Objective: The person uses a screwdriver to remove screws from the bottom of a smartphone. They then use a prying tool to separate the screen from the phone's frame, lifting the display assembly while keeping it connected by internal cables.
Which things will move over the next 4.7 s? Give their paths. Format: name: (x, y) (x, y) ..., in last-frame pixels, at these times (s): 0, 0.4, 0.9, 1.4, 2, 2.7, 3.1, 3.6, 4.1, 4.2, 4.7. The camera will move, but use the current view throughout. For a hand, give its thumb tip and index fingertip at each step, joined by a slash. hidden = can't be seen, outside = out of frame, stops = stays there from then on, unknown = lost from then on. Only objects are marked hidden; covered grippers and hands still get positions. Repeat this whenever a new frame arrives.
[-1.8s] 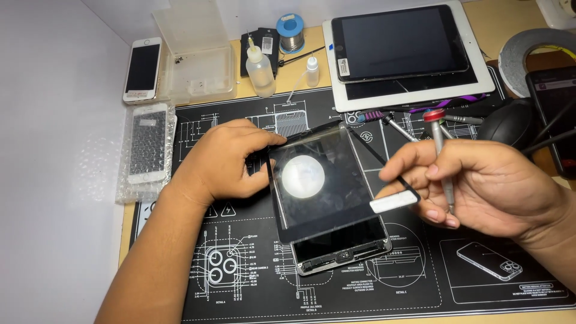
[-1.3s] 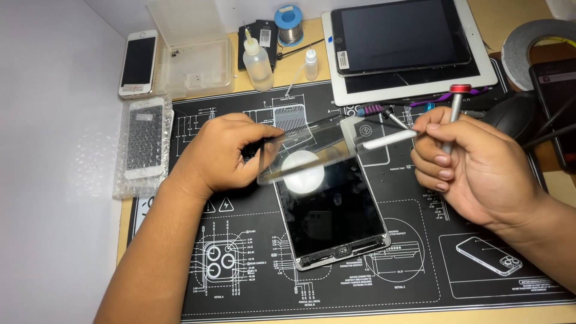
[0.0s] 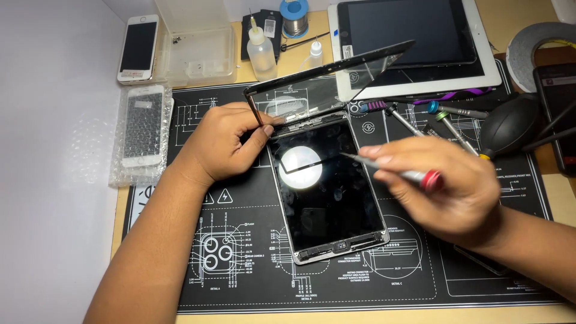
black-framed glass touchscreen panel: (321, 89) (320, 91) (319, 88) (312, 74) (313, 72) (313, 70) (309, 68) stops
silver screwdriver with red cap: (392, 168) (344, 248) (334, 243) (350, 218) (291, 163) (305, 174) (429, 131) (434, 136) (426, 139) stops
right hand: (378, 180)/(378, 169) (319, 278)/(307, 264) (311, 260)/(294, 249) (322, 226)/(294, 204) (294, 149)/(270, 142) (311, 170)/(293, 152) (430, 139)/(422, 119) (428, 136)/(470, 90) (419, 141)/(456, 100) stops

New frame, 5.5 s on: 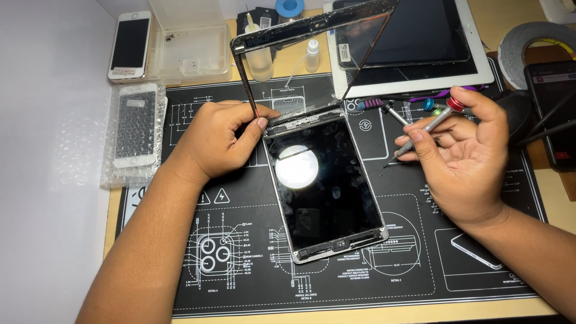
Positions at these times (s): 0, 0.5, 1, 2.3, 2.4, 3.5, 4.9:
silver screwdriver with red cap: (423, 133) (425, 133) (433, 133) (371, 80) (372, 78) (356, 85) (350, 94)
right hand: (414, 135)/(454, 95) (415, 135)/(456, 95) (421, 134)/(474, 102) (361, 84)/(392, 43) (361, 83)/(391, 42) (355, 83)/(365, 55) (352, 90)/(358, 66)

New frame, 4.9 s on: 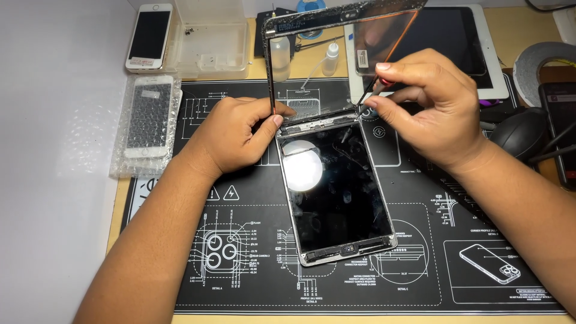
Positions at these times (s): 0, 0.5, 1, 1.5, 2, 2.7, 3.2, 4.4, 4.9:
black-framed glass touchscreen panel: (330, 61) (331, 60) (330, 59) (329, 56) (329, 55) stops
right hand: (373, 94)/(383, 71) (373, 93)/(387, 71) (374, 90)/(391, 70) (366, 92)/(378, 64) (368, 95)/(375, 71) (369, 90)/(379, 70) (377, 88)/(383, 62) (322, 163)/(278, 146) (311, 156)/(278, 142)

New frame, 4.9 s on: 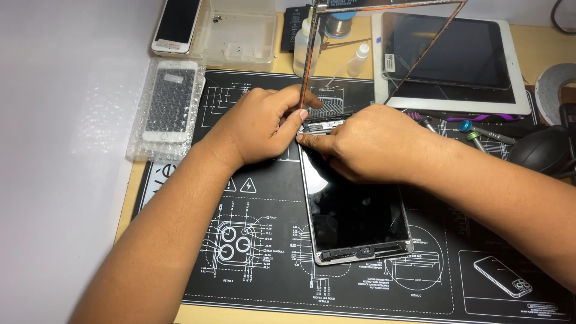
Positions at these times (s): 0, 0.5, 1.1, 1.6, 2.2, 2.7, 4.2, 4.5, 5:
silver screwdriver with red cap: hidden (325, 151) (326, 166) (327, 160) (329, 153) (376, 137) (417, 99) (422, 98) (428, 92)
left hand: (300, 113)/(315, 107) (300, 113)/(315, 107) (301, 113)/(316, 107) (302, 113)/(315, 108) (301, 115)/(314, 103) (311, 129)/(314, 107) (299, 112)/(312, 104) stops
right hand: (333, 155)/(299, 139) (332, 157)/(301, 142) (331, 168)/(305, 148) (331, 168)/(306, 141) (336, 161)/(310, 138) (379, 147)/(360, 138) (416, 98)/(438, 68) (418, 98)/(444, 66) (425, 93)/(451, 59)

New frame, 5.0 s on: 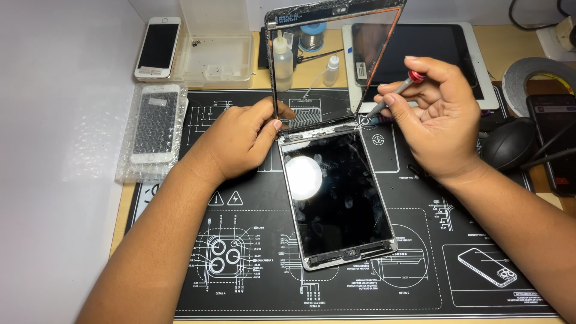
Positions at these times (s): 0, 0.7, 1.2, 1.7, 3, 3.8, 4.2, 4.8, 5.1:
silver screwdriver with red cap: (392, 97) (406, 98) (412, 102) (408, 105) (397, 154) (413, 131) (434, 107) (421, 123) (411, 129)
right hand: (389, 97)/(407, 65) (403, 92)/(425, 59) (411, 93)/(426, 59) (401, 99)/(422, 63) (384, 159)/(382, 161) (402, 132)/(385, 149) (413, 112)/(416, 113) (404, 135)/(445, 89) (395, 140)/(431, 99)

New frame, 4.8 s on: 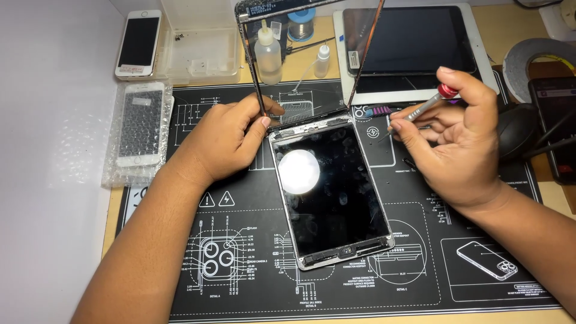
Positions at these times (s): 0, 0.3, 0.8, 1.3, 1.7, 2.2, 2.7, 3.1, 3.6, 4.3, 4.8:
silver screwdriver with red cap: (416, 114) (405, 120) (408, 117) (410, 112) (412, 113) (422, 107) (344, 123) (282, 113) (277, 110) (270, 114) (260, 116)
left hand: (263, 120)/(277, 112) (263, 121)/(277, 112) (263, 121)/(278, 111) (263, 121)/(277, 111) (263, 121)/(278, 111) (262, 120)/(278, 111) (261, 120)/(277, 113) (258, 123)/(275, 114) (258, 120)/(266, 117) (260, 121)/(267, 116) (262, 123)/(252, 127)
right hand: (398, 127)/(441, 76) (390, 132)/(426, 88) (391, 128)/(429, 84) (396, 124)/(432, 76) (396, 124)/(433, 76) (406, 120)/(449, 69) (333, 139)/(365, 83) (280, 121)/(285, 79) (271, 123)/(275, 79) (265, 123)/(260, 83) (258, 125)/(248, 89)

